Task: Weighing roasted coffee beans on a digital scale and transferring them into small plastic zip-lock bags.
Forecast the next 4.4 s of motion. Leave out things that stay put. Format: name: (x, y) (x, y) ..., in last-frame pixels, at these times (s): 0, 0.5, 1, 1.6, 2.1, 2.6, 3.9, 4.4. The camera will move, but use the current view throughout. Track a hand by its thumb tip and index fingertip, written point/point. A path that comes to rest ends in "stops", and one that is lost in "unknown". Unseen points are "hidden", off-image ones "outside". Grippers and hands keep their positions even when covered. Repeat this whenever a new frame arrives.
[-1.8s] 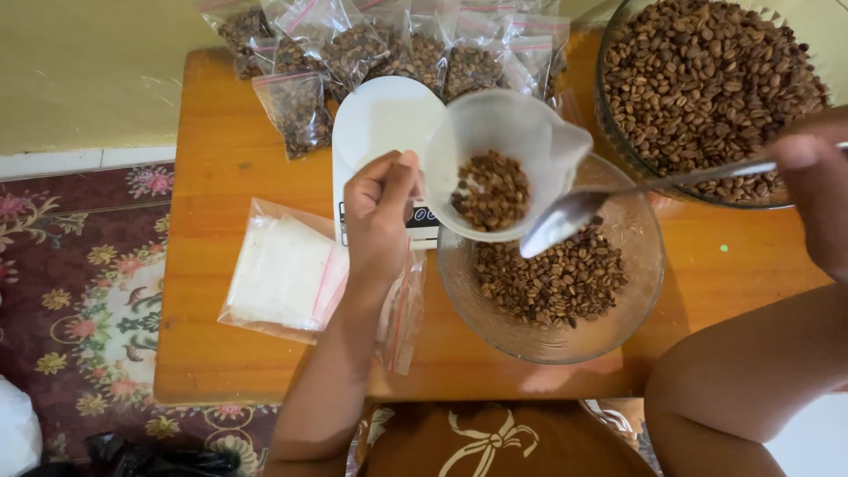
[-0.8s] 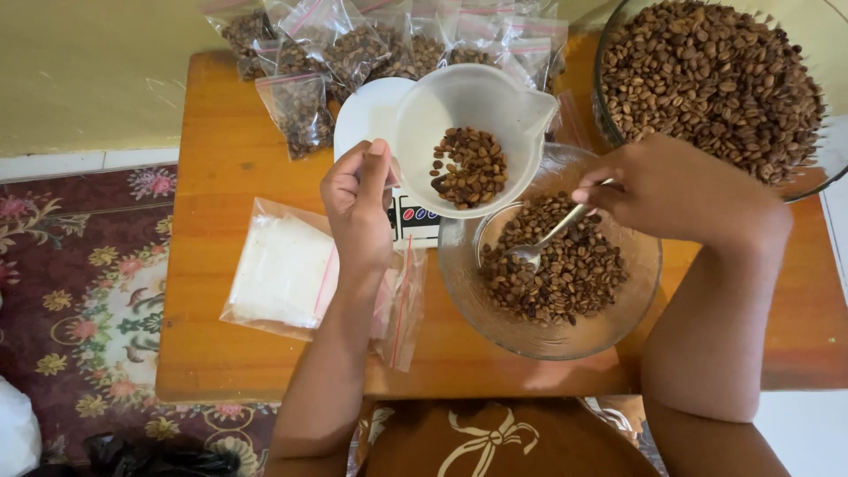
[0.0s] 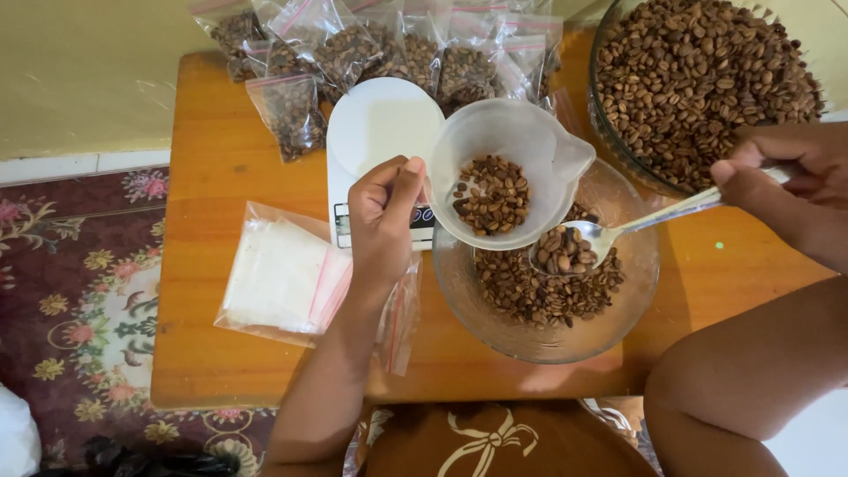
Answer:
clear plastic measuring cup: (501, 174) (517, 191) (509, 180) (495, 167) (495, 169) (510, 186) (359, 100) (374, 111)
metal spoon: (633, 227) (599, 141) (644, 218) (559, 220) (573, 224) (637, 243) (556, 190) (537, 204)
left hand: (415, 166)/(425, 206) (437, 177)/(436, 219) (426, 172)/(434, 212) (406, 164)/(417, 205) (410, 164)/(420, 200) (430, 174)/(435, 210) (284, 127)/(304, 155) (305, 125)/(327, 153)
right hand: (721, 178)/(729, 208) (700, 116)/(700, 135) (782, 171)/(731, 163) (593, 194)/(580, 190) (614, 178)/(617, 180) (694, 184)/(707, 206) (615, 156)/(611, 146) (571, 165)/(569, 163)

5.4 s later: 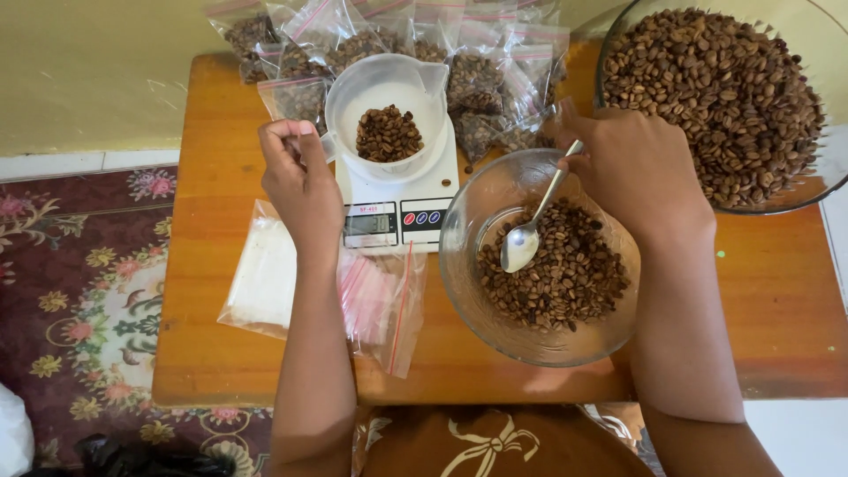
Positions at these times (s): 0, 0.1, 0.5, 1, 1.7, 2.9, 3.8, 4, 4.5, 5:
large plastic pack of empty zip bags: (342, 289) (342, 289) (342, 289) (342, 289) (342, 289) (315, 258) (330, 267) (333, 267) (349, 279) (311, 282)
small zip-lock bag: hidden hidden hidden hidden hidden hidden hidden hidden (389, 252) (487, 116)
left hand: (305, 129)/(308, 132) (309, 131)/(309, 133) (310, 131)/(314, 133) (315, 134)/(317, 129) (288, 130)/(292, 124) (351, 279)/(355, 249) (349, 284)/(364, 243) (345, 278)/(356, 239) (334, 282)/(350, 240) (381, 258)/(366, 210)
right hand: (572, 160)/(567, 119) (569, 156)/(562, 128) (563, 157)/(565, 116) (559, 152)/(572, 113) (553, 155)/(566, 115) (478, 276)/(461, 259) (392, 287)/(397, 292) (394, 282)/(382, 282) (454, 271)/(413, 271) (544, 138)/(537, 116)

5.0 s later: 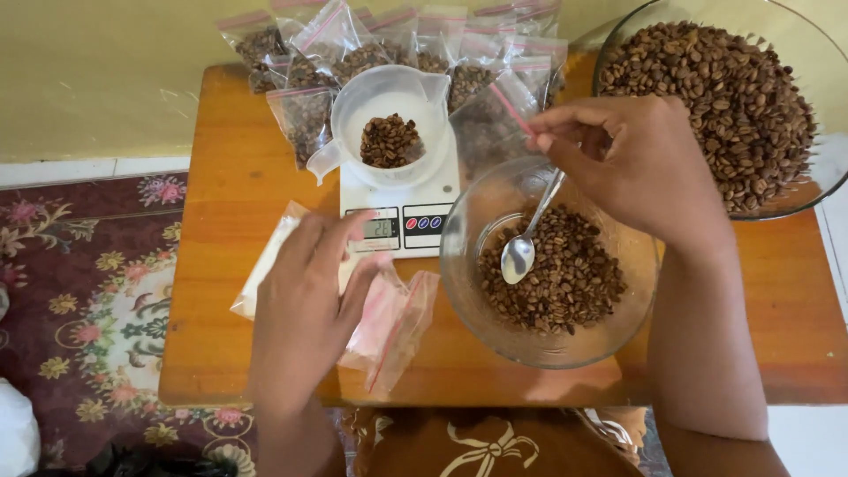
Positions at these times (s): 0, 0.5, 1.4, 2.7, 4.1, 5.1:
small zip-lock bag: (488, 122) (498, 152) (507, 158) (495, 146) (486, 191) (520, 152)
left hand: (384, 260)/(370, 213) (527, 157)/(479, 106) (497, 177)/(477, 134) (492, 169)/(447, 119) (528, 239)/(490, 125) (502, 183)/(473, 144)
right hand: (543, 144)/(537, 123) (527, 157)/(546, 150) (550, 156)/(523, 150) (526, 155)/(518, 145) (499, 234)/(491, 172) (562, 155)/(573, 102)

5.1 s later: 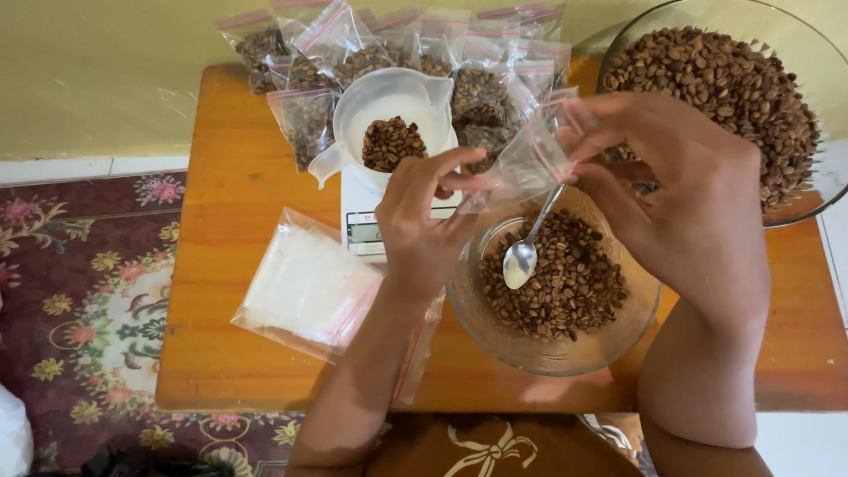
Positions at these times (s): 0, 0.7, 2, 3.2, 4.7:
clear plastic measuring cup: (392, 126) (392, 126) (392, 126) (422, 151) (471, 165)
small zip-lock bag: (523, 162) (518, 189) (510, 184) (544, 180) (528, 184)
left hand: (504, 192)/(475, 153) (495, 199)/(490, 166) (489, 203)/(466, 153) (342, 84)/(333, 114) outside/(416, 28)
right hand: (566, 166)/(578, 113) (550, 186)/(554, 177) (516, 219)/(492, 129) (545, 195)/(512, 127) (523, 190)/(506, 157)

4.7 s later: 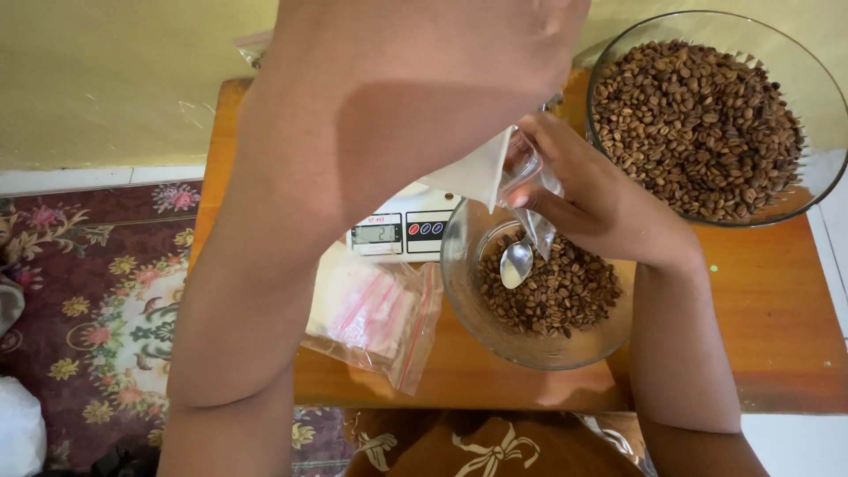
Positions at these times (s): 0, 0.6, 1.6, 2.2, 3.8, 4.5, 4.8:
clear plastic measuring cup: (474, 166) (507, 179) (514, 193) hidden (447, 80) (386, 117) (391, 115)
small zip-lock bag: (530, 186) (537, 196) (533, 206) hidden (544, 164) (576, 129) (568, 138)
left hand: outside/(423, 36) (380, 74)/(363, 102) (377, 98)/(360, 123) (372, 101)/(357, 123) outside (304, 132)/(327, 138) (416, 169)/(414, 179)
right hand: (524, 192)/(509, 159) (546, 201)/(496, 112) (532, 194)/(492, 161) (540, 183)/(494, 169) (519, 171)/(546, 65) (561, 142)/(600, 26) (544, 154)/(593, 30)

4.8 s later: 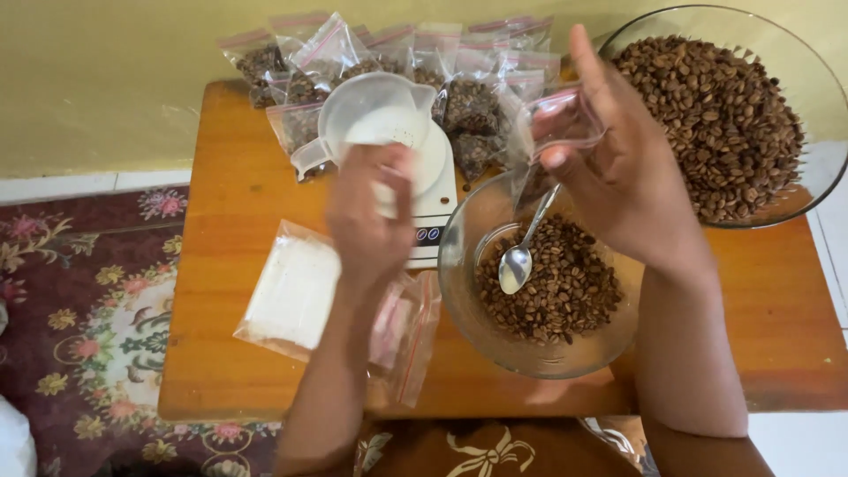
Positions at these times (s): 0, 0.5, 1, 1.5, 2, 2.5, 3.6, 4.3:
small zip-lock bag: (554, 139) (494, 176) (483, 189) (481, 200) (473, 204) (476, 203) (481, 221) (468, 218)
left hand: (404, 174)/(402, 183) (500, 220)/(504, 212) (486, 219)/(486, 187) (445, 194)/(467, 181) (435, 189)/(445, 185) (460, 207)/(440, 165) (482, 215)/(474, 206) (468, 208)/(465, 202)
right hand: (530, 156)/(575, 30) (516, 199)/(555, 46) (506, 210)/(515, 195) (516, 197)/(514, 180) (520, 183)/(517, 170) (516, 186)/(510, 173) (509, 196)/(498, 197) (498, 200)/(495, 193)

